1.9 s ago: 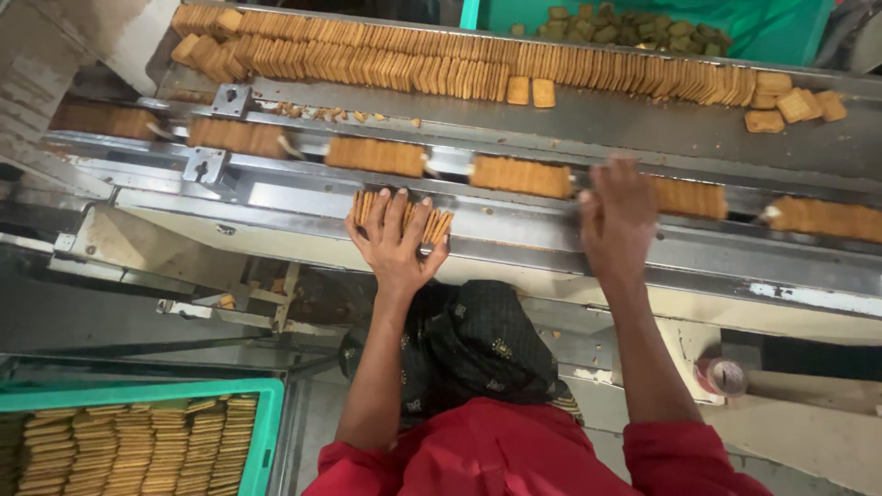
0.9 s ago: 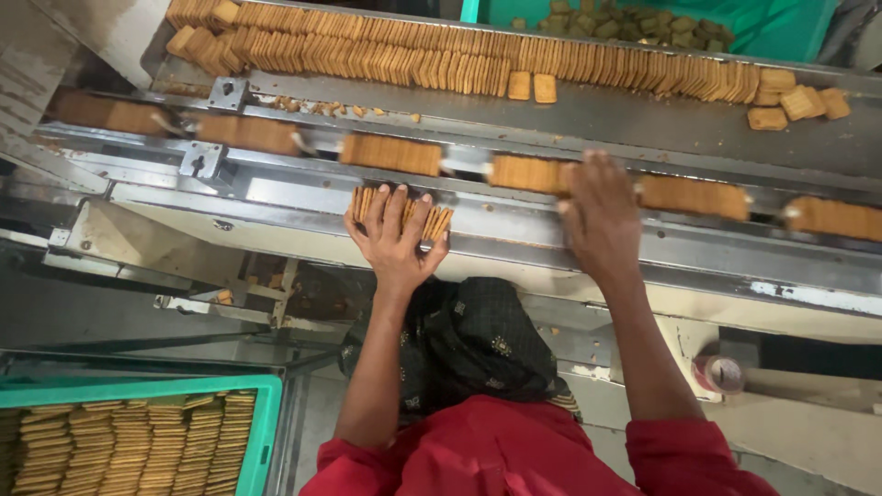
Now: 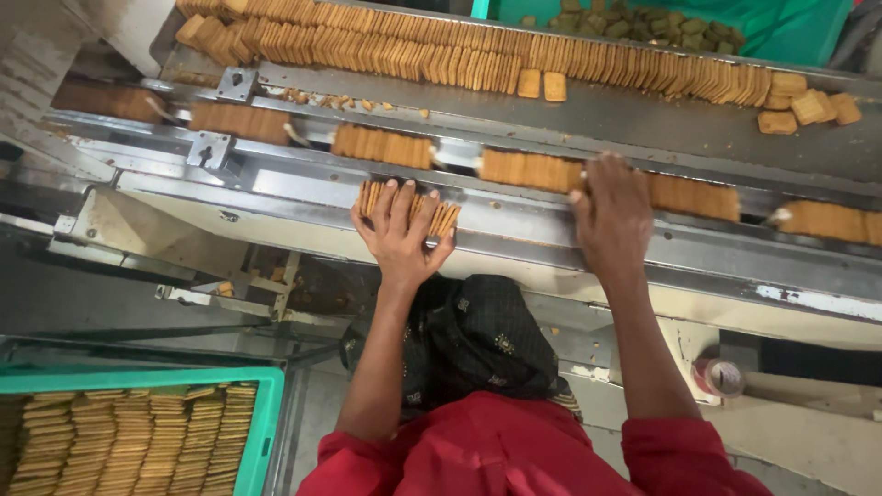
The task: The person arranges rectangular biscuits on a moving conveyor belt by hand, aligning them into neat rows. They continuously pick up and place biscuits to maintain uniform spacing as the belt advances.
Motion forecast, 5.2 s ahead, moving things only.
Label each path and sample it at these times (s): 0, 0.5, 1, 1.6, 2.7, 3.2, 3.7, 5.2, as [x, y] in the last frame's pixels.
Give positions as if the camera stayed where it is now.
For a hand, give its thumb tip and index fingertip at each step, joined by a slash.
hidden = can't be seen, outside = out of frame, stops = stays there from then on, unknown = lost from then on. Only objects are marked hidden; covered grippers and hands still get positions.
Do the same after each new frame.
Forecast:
long stack of biscuits: [408, 209] [407, 211] [407, 212] [403, 212] [410, 208] [405, 211] [399, 210] [485, 207]
small bunch of biscuits: hidden hidden [112, 105] [112, 105] [624, 178] [776, 188] [756, 125] hidden
left hand: [449, 228]/[433, 195] [447, 226]/[433, 196] [449, 228]/[433, 195] [447, 231]/[429, 195] [449, 224]/[436, 191] [447, 226]/[432, 196] [440, 225]/[421, 196] [478, 240]/[474, 195]
right hand: [573, 196]/[588, 163] [570, 198]/[578, 166] [582, 190]/[588, 163] [561, 202]/[572, 175] [574, 184]/[652, 115] [751, 191]/[779, 164] [815, 188]/[837, 152] [506, 226]/[510, 206]

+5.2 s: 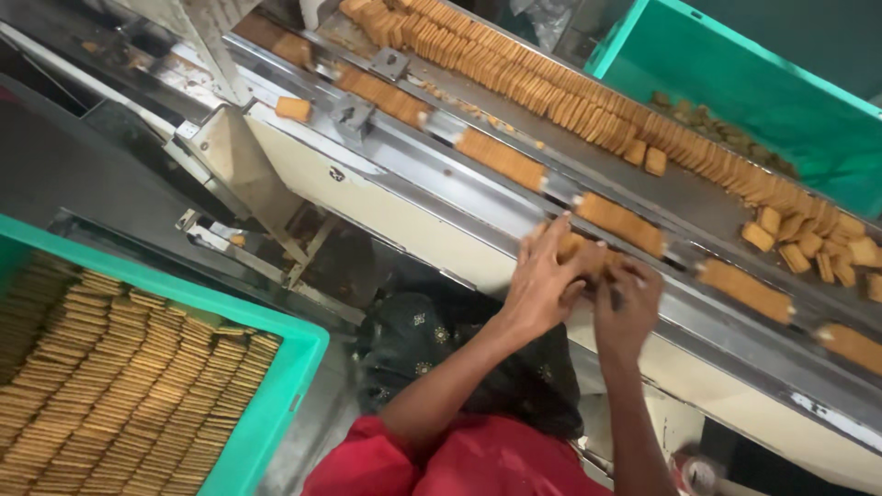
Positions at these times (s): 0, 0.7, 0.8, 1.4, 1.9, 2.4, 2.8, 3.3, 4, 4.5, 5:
long stack of biscuits: [593, 259] [639, 295] [641, 294] [644, 292] [628, 286] [587, 265] [553, 256] [544, 246] [541, 245] [534, 244] [567, 261]
single rectangular biscuit: [292, 107] [291, 105] [287, 100] [465, 187] hidden hidden hidden hidden hidden hidden hidden
few loose biscuits: hidden hidden hidden hidden hidden hidden hidden hidden [794, 237] [784, 228] [614, 284]
left hand: [578, 286]/[600, 245] [321, 131]/[314, 99] [306, 125]/[301, 83] [473, 210]/[477, 190] [568, 293]/[589, 256] [550, 264]/[554, 235] [596, 286]/[599, 243] [575, 283]/[577, 243] [569, 278]/[573, 238] [564, 277]/[567, 237] [595, 300]/[597, 259]
right hand: [599, 282]/[611, 265] [595, 283]/[617, 269] [599, 281]/[619, 268] [599, 281]/[617, 265] [585, 287]/[609, 257] [603, 293]/[624, 285] [585, 305]/[602, 278] [753, 250]/[767, 239] [768, 224]/[809, 217] [774, 232]/[792, 233] [601, 296]/[630, 273]

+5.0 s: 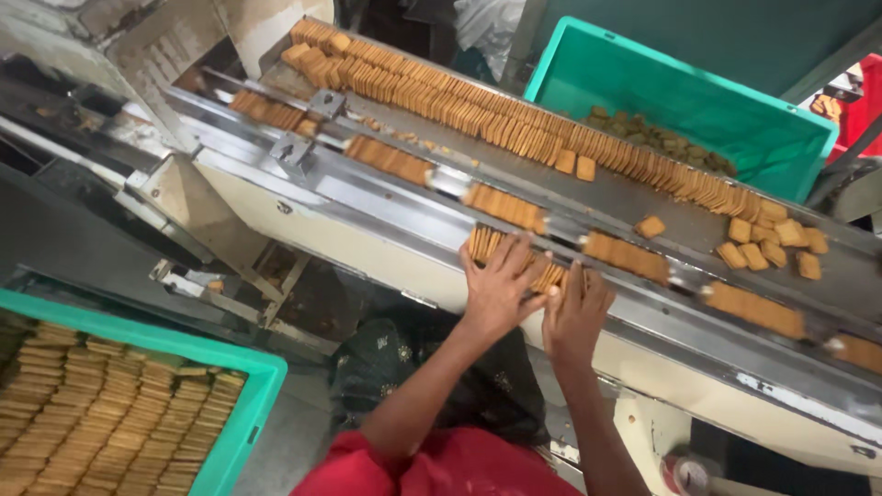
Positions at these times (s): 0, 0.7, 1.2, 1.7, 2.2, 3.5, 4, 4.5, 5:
short row of biscuits: [273, 116] [452, 184] [590, 241] [706, 209] [666, 202] stops
jumbled bunch of biscuits: hidden [321, 125] [321, 125] [321, 125] [687, 267] [733, 240] stops
single rectangular biscuit: hidden hidden hidden hidden hidden outside outside [788, 326] hidden
uneven row of biscuits: hidden hidden hidden hidden hidden hidden hidden [447, 181] [555, 228]
left hand: [549, 296]/[544, 257] [477, 218]/[474, 186] [591, 243]/[579, 225] [684, 239]/[703, 190] [643, 284]/[655, 260] [728, 397]/[770, 391] [701, 390]/[756, 378] [635, 391]/[646, 383] [540, 229]/[553, 207]
right hand: [556, 292]/[577, 267] [569, 274]/[577, 257] [601, 239]/[627, 222] [710, 237]/[747, 216] [668, 282]/[682, 245] outside outside [774, 351]/[782, 344] [592, 231]/[598, 231]

